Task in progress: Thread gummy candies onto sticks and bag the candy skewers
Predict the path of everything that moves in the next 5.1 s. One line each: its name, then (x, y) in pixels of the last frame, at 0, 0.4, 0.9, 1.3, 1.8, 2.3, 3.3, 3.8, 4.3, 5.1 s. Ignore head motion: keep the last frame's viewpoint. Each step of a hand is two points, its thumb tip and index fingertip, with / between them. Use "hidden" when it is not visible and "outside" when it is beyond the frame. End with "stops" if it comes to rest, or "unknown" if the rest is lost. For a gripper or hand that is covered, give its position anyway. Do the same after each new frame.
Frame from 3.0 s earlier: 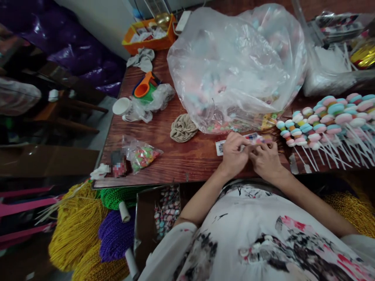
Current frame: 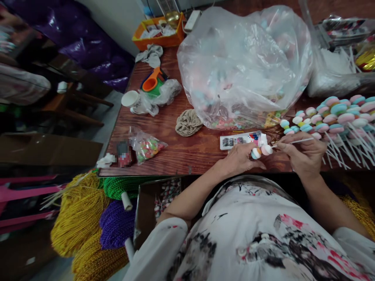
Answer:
pastel marshmallow candy skewer: (262, 151) (271, 153) (267, 160) (264, 157) (263, 147) (264, 149) (253, 146) (246, 165) (243, 165) (246, 159)
clear printed candy bag: (243, 156) (249, 162) (248, 164) (248, 162) (239, 145) (242, 152) (233, 145) (233, 166) (235, 159) (238, 156)
left hand: (266, 169)/(263, 151) (271, 183)/(269, 138) (275, 181)/(266, 133) (276, 179)/(265, 130) (247, 154)/(243, 151) (254, 165)/(251, 153) (234, 151)/(237, 146) (231, 187)/(232, 176) (243, 180)/(240, 168) (243, 160)/(242, 157)
right hand: (278, 144)/(283, 145) (283, 141)/(288, 141) (276, 152)/(281, 152) (270, 147)/(276, 149) (278, 147)/(284, 147) (282, 143)/(290, 144) (272, 153)/(278, 152) (270, 173)/(267, 177) (269, 177)/(272, 172) (267, 165)/(272, 166)

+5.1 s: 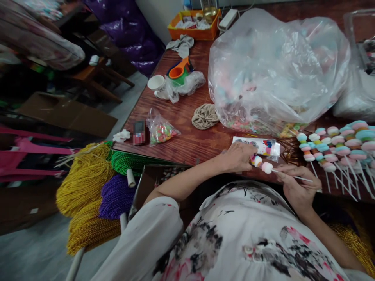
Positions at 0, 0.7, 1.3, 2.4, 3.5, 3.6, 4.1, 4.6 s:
pastel marshmallow candy skewer: (260, 163) (259, 161) (256, 163) (263, 172) hidden hidden (255, 171) (256, 169)
clear printed candy bag: (248, 158) (247, 157) (248, 161) (258, 180) hidden hidden (253, 172) (251, 176)
left hand: (253, 164)/(252, 160) (250, 161)/(252, 158) (260, 168)/(261, 166) (274, 157)/(269, 145) (259, 186)/(262, 183) (260, 184)/(261, 182) (267, 167)/(262, 170) (273, 163)/(270, 165)
right hand: (279, 175)/(285, 176) (279, 179)/(274, 171) (267, 169)/(264, 170) (272, 165)/(272, 166) (264, 181)/(267, 195) (269, 178)/(269, 194) (302, 173)/(302, 176) (273, 170)/(266, 162)

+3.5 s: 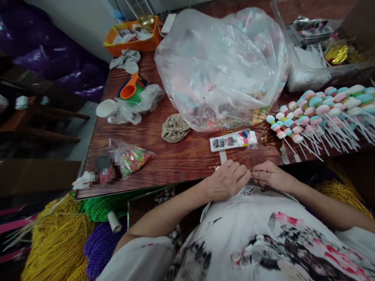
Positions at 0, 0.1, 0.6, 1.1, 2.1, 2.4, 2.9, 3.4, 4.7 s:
pastel marshmallow candy skewer: hidden hidden (236, 167) (236, 165) (235, 162) (236, 183) (236, 192) hidden hidden
clear printed candy bag: hidden hidden (235, 169) (234, 174) (231, 166) (231, 185) (230, 191) hidden hidden
gold twist tie: hidden hidden hidden (239, 152) (245, 151) (247, 165) (251, 195) hidden hidden
left hand: (244, 180)/(248, 176) (245, 178)/(247, 174) (245, 160)/(243, 164) (248, 154)/(248, 156) (248, 159)/(246, 162) (253, 179)/(248, 178) (250, 202)/(250, 196) unknown
right hand: (248, 173)/(255, 185) (251, 168)/(256, 183) (280, 152)/(281, 155) (251, 160)/(242, 155) (248, 160)/(249, 159) (260, 175)/(254, 180) (255, 190)/(251, 193) (246, 153)/(247, 157) (233, 169)/(227, 170)

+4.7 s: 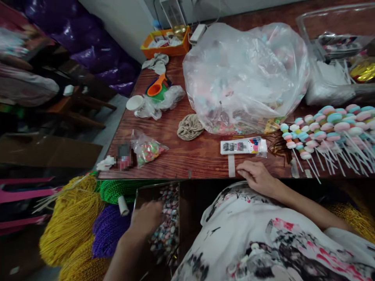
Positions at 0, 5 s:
left hand: (167, 207)/(169, 203) (249, 151)/(247, 153)
right hand: (240, 173)/(234, 173) (293, 144)/(302, 144)

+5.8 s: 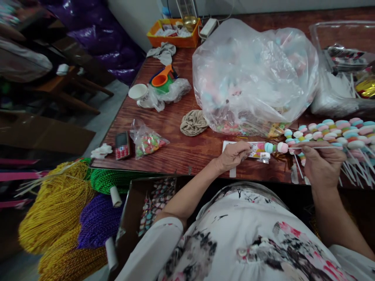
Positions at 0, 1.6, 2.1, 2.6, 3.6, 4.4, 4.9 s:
pastel marshmallow candy skewer: hidden (271, 164) (269, 159) (267, 158) (261, 161) (264, 143) (250, 149)
clear printed candy bag: (248, 151) (248, 163) (246, 159) (247, 156) (241, 157) (249, 127) (235, 133)
left hand: (251, 153)/(252, 153) (269, 185)/(274, 149) (265, 183)/(264, 136) (260, 170)/(252, 163) (246, 164)/(252, 162) (246, 139)/(242, 132) (237, 116)/(242, 130)

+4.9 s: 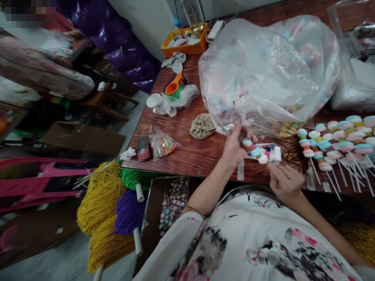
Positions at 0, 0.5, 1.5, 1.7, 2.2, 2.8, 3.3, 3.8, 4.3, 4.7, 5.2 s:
pastel marshmallow candy skewer: (257, 152) (249, 152) (249, 150) (249, 150) (249, 150) (246, 152) (250, 149) (247, 152) stops
clear printed candy bag: (239, 137) (234, 134) (234, 135) (235, 135) (234, 137) (233, 137) (233, 137) (233, 138) (233, 137) (239, 132) (230, 135)
left hand: (241, 119)/(247, 133) (255, 139)/(255, 133) (232, 125)/(240, 135) (237, 126)/(244, 138) (226, 128)/(241, 135) (228, 129)/(242, 139) (237, 131)/(247, 142) (235, 133)/(248, 140) (228, 135)/(249, 139) (235, 136)/(252, 147) (222, 121)/(237, 124)
right hand: (272, 171)/(266, 165) (260, 166)/(259, 170) (261, 165)/(259, 170) (262, 166)/(259, 166) (267, 164)/(263, 161) (258, 167)/(259, 172) (263, 163)/(260, 166) (262, 167)/(257, 166) (260, 165)/(257, 168) (254, 166)/(253, 172) (260, 166)/(256, 167)

